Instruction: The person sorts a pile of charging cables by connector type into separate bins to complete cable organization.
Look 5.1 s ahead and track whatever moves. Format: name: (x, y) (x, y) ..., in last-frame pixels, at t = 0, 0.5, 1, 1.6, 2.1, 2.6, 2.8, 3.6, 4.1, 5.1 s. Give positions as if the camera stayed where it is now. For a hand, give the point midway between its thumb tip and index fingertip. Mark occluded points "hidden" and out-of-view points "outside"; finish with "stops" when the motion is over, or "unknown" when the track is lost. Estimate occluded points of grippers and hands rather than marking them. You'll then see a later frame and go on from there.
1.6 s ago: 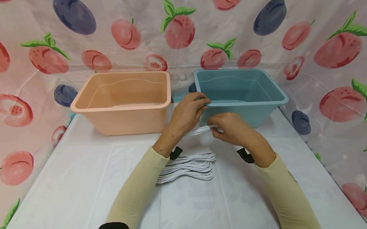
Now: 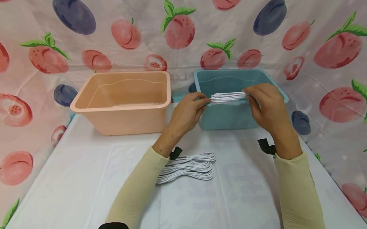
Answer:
right hand: (246, 93) (246, 95) (246, 98) (234, 105) (223, 117) (211, 129) (206, 134) (195, 147) (189, 154) (186, 159)

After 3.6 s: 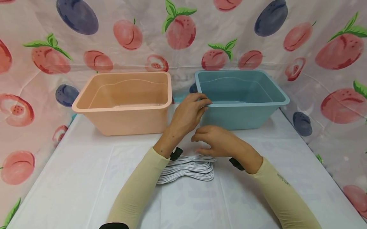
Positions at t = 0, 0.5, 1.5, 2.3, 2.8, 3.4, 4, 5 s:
bundled white charging cable: (189, 158) (189, 158) (188, 159) (189, 157) (192, 153) (200, 145) (207, 138) (221, 126)
right hand: (196, 148) (190, 154) (187, 160) (189, 157) (194, 153) (202, 145) (207, 139) (223, 127)

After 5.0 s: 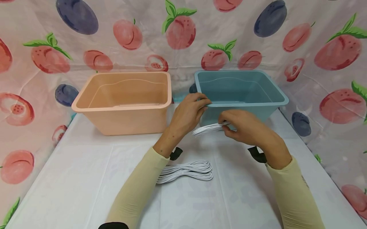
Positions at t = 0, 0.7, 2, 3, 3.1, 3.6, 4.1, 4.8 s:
bundled white charging cable: (221, 126) (230, 115) (242, 98) (238, 100) (236, 103) hidden hidden hidden
right hand: (223, 127) (232, 116) (247, 97) (243, 100) (242, 100) (234, 105) (221, 115) (202, 134)

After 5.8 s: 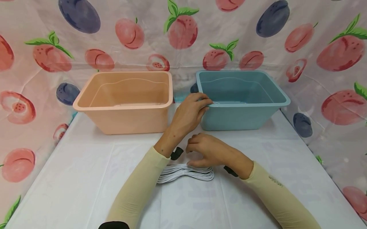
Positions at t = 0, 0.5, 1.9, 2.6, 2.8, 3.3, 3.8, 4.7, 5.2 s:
bundled white charging cable: (186, 166) (186, 166) (188, 163) (197, 150) (200, 147) (207, 140) (217, 133) (236, 117) (244, 102)
right hand: (189, 159) (184, 166) (187, 164) (198, 152) (201, 149) (208, 142) (216, 135) (237, 118) (246, 100)

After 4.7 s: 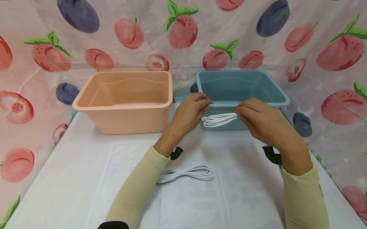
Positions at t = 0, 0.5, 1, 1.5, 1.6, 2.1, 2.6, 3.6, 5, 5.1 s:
bundled white charging cable: (236, 116) (244, 102) (245, 100) (241, 100) (235, 101) stops
right hand: (236, 118) (246, 100) (248, 98) (244, 101) (243, 102) (230, 110) (215, 125) (191, 166) stops

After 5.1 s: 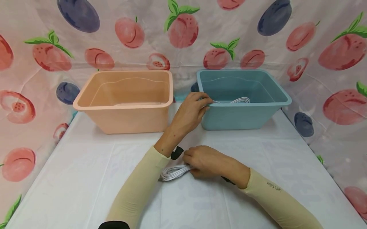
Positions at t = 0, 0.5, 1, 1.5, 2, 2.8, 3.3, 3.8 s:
bundled white charging cable: (189, 167) (200, 154) (212, 141) (223, 130) (231, 115) (241, 101) stops
right hand: (192, 167) (202, 154) (215, 142) (224, 131) (230, 116) (241, 100) stops

